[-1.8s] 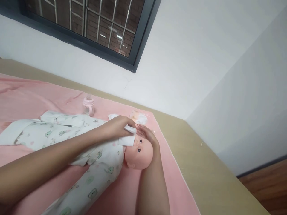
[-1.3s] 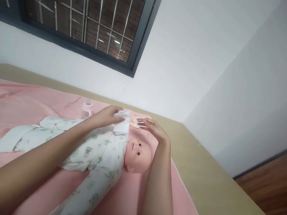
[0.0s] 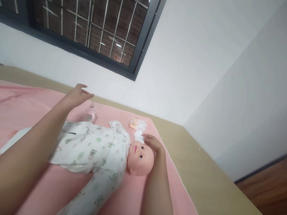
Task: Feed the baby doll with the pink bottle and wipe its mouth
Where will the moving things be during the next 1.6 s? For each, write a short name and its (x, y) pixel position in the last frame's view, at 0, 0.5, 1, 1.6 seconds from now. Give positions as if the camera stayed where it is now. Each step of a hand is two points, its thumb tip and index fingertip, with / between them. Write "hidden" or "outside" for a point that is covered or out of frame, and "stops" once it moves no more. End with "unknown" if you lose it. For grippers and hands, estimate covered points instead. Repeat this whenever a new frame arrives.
pink baby bottle: (91, 113) (90, 112) (90, 111) (121, 112)
clear bottle cap: hidden (153, 137) (151, 128) (147, 107)
left hand: (94, 95)/(87, 92) (93, 111)/(90, 104) (95, 111)/(92, 107) (121, 117)/(125, 101)
right hand: (142, 139)/(142, 136) (154, 131)/(154, 128) unknown

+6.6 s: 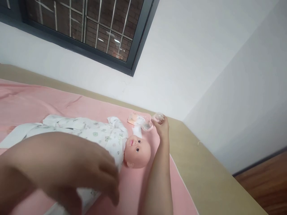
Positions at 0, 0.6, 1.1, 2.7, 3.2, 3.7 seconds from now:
pink baby bottle: (151, 124) (127, 114) (118, 110) (89, 109) (93, 112) (93, 112)
clear bottle cap: (158, 118) (135, 103) (143, 100) (149, 133) (150, 134) (151, 134)
right hand: (153, 120)/(160, 115) (125, 110)/(134, 97) (135, 103)/(145, 96) (143, 133)/(154, 130) (145, 130)/(155, 129) (159, 129)/(158, 127)

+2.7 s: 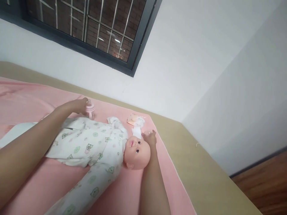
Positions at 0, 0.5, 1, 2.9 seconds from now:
left hand: (87, 114)/(89, 103) (98, 103)/(95, 87) (142, 136)/(141, 135) (146, 118)/(145, 122)
right hand: (143, 134)/(154, 131) (145, 131)/(154, 130) (158, 130)/(158, 128) (120, 146)/(126, 141)

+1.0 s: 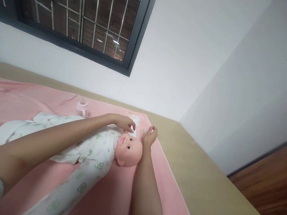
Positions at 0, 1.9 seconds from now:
left hand: (135, 133)/(134, 132) (137, 114)/(138, 119)
right hand: (153, 128)/(152, 126) (113, 144)/(119, 139)

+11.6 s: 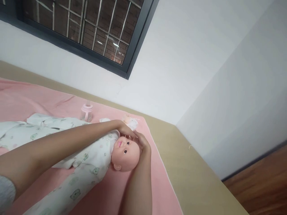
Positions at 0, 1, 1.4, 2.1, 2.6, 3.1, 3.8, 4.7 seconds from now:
white folded wipe: hidden (122, 125) (112, 135) (113, 143) (112, 141) (114, 139) (116, 143) (113, 140)
left hand: (132, 139)/(132, 143) (124, 127)/(124, 122) (117, 132)/(112, 131) (117, 144)/(112, 138) (115, 142)/(111, 137) (117, 138)/(113, 136) (120, 140)/(118, 140) (117, 140)/(115, 140)
right hand: (132, 130)/(131, 133) (130, 125)/(122, 123) (142, 123)/(138, 118) (135, 131)/(133, 130) stops

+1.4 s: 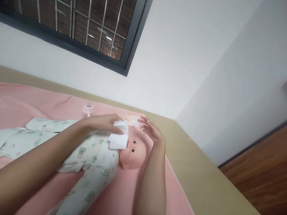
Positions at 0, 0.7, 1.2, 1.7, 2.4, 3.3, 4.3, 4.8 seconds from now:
white folded wipe: (119, 136) (120, 143) (118, 141) (120, 139) (122, 143) (119, 141) stops
left hand: (124, 132)/(118, 132) (125, 144)/(119, 139) (122, 142)/(117, 137) (124, 138)/(119, 136) (127, 140)/(125, 140) (124, 140)/(122, 140) (123, 141)/(118, 138) (124, 139)/(120, 137)
right hand: (146, 121)/(141, 117) (138, 129)/(136, 128) stops

